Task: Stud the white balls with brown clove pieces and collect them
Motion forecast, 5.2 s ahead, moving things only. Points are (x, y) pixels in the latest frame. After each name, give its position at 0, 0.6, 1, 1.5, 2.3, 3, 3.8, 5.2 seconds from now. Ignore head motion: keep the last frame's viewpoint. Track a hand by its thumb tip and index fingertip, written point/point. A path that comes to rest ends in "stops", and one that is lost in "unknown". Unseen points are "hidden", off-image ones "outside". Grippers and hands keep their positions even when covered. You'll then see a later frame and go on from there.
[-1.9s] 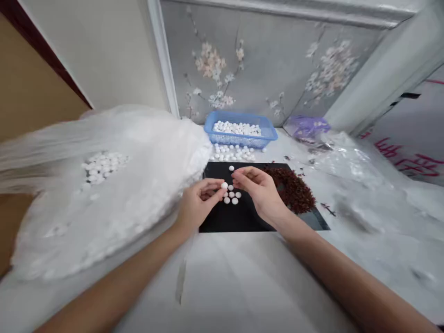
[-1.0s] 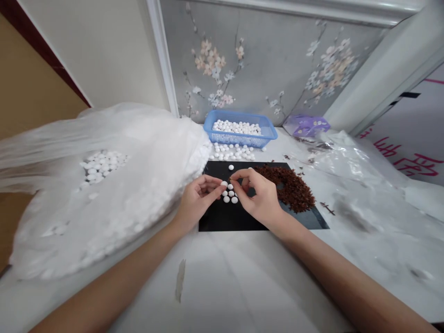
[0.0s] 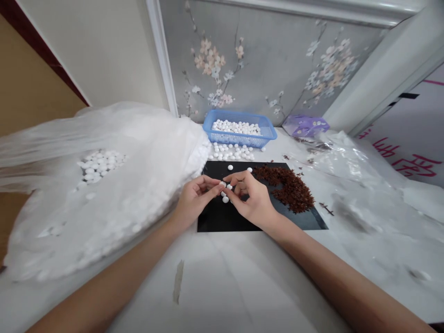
left hand: (225, 186)/(221, 186) (227, 190)/(223, 190) (227, 192)/(221, 190) (232, 200)/(229, 201) (231, 208)/(233, 206) (225, 188)/(224, 180) (229, 192)/(226, 184) (227, 189)/(227, 183)
right hand: (226, 190)/(232, 188) (226, 193)/(234, 192) (227, 195)/(225, 196) (247, 179)/(244, 178) (252, 172)/(249, 175) (230, 179)/(231, 184) (236, 186)/(231, 191) (229, 191)/(225, 189)

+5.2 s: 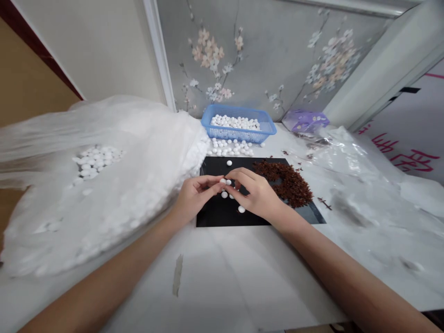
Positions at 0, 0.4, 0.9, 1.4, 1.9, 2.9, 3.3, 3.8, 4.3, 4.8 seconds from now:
brown clove piece: hidden hidden hidden hidden hidden (233, 166) (231, 175) (228, 179) (225, 179) hidden
left hand: (225, 184)/(225, 179) (226, 185)/(225, 182) (229, 195)/(229, 197) (229, 200)/(230, 198) (229, 202)/(232, 197) (214, 182)/(220, 179) (225, 181)/(224, 174) (224, 180)/(225, 180) (220, 178)/(221, 179) (220, 177)/(221, 180)
right hand: (228, 186)/(223, 184) (225, 188)/(222, 186) (246, 170)/(241, 162) (236, 175)/(235, 177) (230, 171)/(228, 172) (237, 167)/(235, 171) (235, 179)/(232, 182) (235, 182)/(228, 183) (228, 186)/(225, 181) (227, 185)/(224, 181)

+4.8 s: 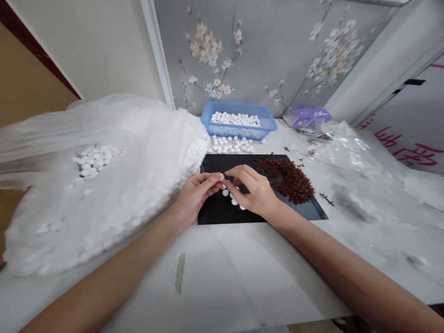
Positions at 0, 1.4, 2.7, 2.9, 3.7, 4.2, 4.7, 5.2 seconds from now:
white ball: hidden hidden (220, 179) (221, 181) (229, 184) stops
left hand: (221, 174)/(222, 177) (226, 194)/(229, 195) (224, 180)/(223, 176) (224, 181)/(223, 176) (232, 187)/(231, 181) (230, 186)/(229, 180) (231, 187)/(229, 181) (231, 188)/(229, 185)
right hand: (228, 183)/(224, 178) (264, 142)/(266, 143) (248, 183)/(251, 187) (250, 183)/(247, 186) (240, 176)/(239, 182) (237, 180)/(237, 186) (237, 181)/(238, 187) (235, 183)/(237, 188)

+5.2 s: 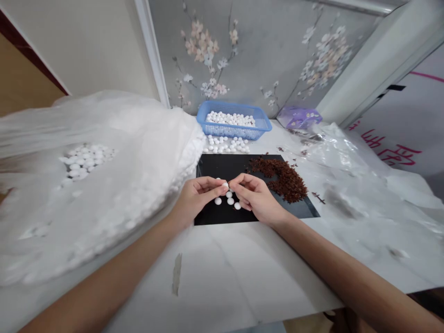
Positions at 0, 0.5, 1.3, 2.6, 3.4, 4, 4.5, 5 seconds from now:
white ball: hidden hidden hidden hidden hidden (249, 168) (246, 154) (246, 154)
white ball: hidden hidden (221, 183) (224, 180) (215, 180) (216, 174) (216, 175) (249, 171)
left hand: (227, 189)/(225, 185) (226, 188)/(225, 184) (222, 184)/(224, 180) (224, 183)/(224, 180) (217, 180)/(215, 182) (218, 175)/(214, 173) (218, 174)/(212, 173) (251, 174)/(247, 170)
right hand: (231, 184)/(233, 189) (227, 186)/(231, 189) (246, 154)/(247, 155) (274, 145)/(270, 142) (263, 118)/(266, 115) (249, 173)/(246, 169) (255, 174)/(252, 175) (263, 174)/(258, 173)

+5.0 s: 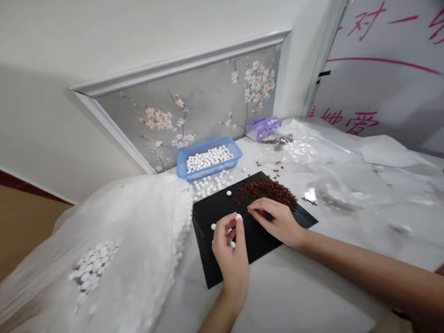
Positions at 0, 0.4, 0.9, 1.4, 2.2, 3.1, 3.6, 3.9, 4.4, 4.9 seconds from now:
white ball: (239, 217) (250, 226) (247, 221) (252, 224) (249, 222) (250, 223) (249, 222) (250, 223) (248, 223) (237, 207)
left hand: (241, 222)/(238, 216) (252, 228)/(249, 223) (248, 224)/(245, 220) (251, 225)/(250, 222) (247, 223)/(246, 218) (249, 225)/(248, 221) (248, 225)/(248, 221) (248, 225)/(246, 219) (248, 225)/(248, 221) (228, 220)/(227, 217)
right hand: (253, 211)/(248, 212) (252, 216)/(245, 204) (261, 219)/(256, 207) (260, 222)/(257, 218) (258, 222)/(253, 216) (254, 227)/(250, 224) (253, 227)/(253, 229) (254, 227)/(248, 213) (255, 229)/(250, 228) (243, 192)/(242, 187)

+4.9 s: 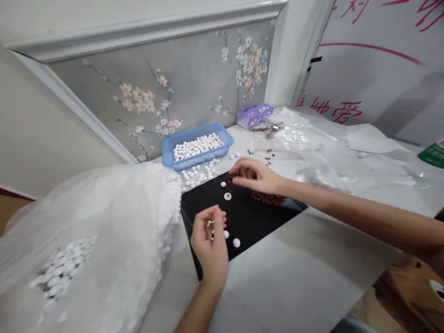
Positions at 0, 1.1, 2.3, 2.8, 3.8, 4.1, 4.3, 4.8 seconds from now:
white ball: (228, 196) (224, 210) (251, 218) (251, 218) hidden hidden hidden hidden
left hand: (217, 211)/(217, 208) (227, 214)/(221, 199) (234, 216)/(234, 208) (231, 212)/(231, 209) stops
right hand: (233, 180)/(232, 175) (229, 214)/(226, 211) (236, 191)/(235, 192) (233, 201)/(231, 203) (236, 209)/(232, 205) stops

